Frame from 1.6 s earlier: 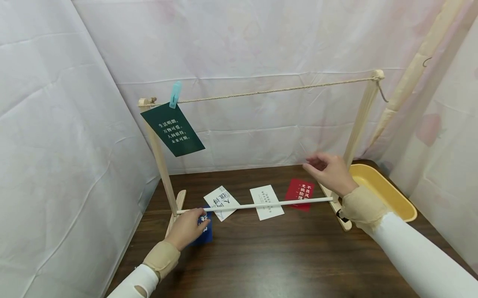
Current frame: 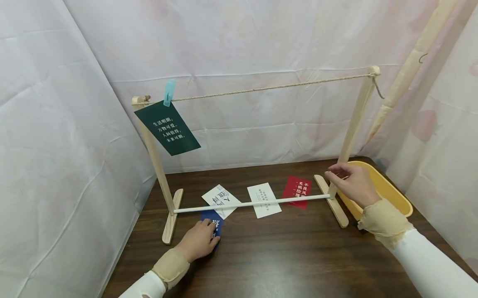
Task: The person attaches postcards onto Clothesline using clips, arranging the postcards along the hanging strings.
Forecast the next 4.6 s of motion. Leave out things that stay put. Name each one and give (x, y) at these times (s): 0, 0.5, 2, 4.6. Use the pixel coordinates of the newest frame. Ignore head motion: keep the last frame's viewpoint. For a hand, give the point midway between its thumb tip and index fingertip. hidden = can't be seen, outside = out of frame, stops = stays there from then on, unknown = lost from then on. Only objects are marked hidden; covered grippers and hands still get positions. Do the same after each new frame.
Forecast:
blue postcard: (210, 225) (225, 232) (224, 241) (200, 236)
white postcard with large calligraphy: (221, 201) (228, 207) (230, 210) (224, 212)
left hand: (215, 236) (226, 241) (223, 245) (201, 233)
right hand: (329, 173) (335, 173) (359, 171) unknown

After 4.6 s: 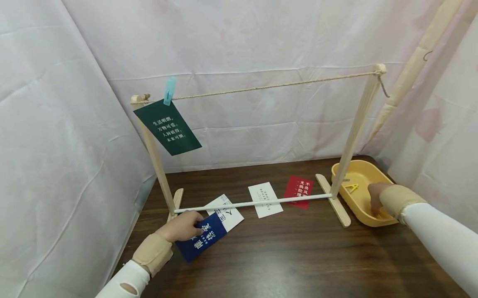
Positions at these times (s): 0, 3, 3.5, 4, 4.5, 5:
blue postcard: (201, 237) (220, 200) (223, 194) (224, 188) (226, 184) (228, 180)
yellow clip: hidden hidden (368, 198) (367, 193) (367, 189) (365, 184)
left hand: (202, 234) (214, 200) (217, 193) (219, 186) (221, 182) (223, 178)

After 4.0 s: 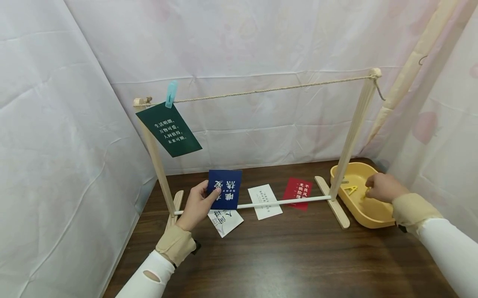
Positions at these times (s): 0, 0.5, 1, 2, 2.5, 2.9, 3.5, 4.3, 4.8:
blue postcard: (224, 190) (226, 185) (228, 181) (231, 174) (231, 169) (232, 165) (231, 158) (226, 150) (223, 144)
yellow clip: (365, 195) (365, 190) (363, 185) (356, 179) (351, 177) (346, 175) (337, 173) (329, 169) (325, 166)
left hand: (219, 187) (221, 183) (223, 180) (224, 173) (225, 169) (226, 165) (225, 158) (220, 149) (216, 143)

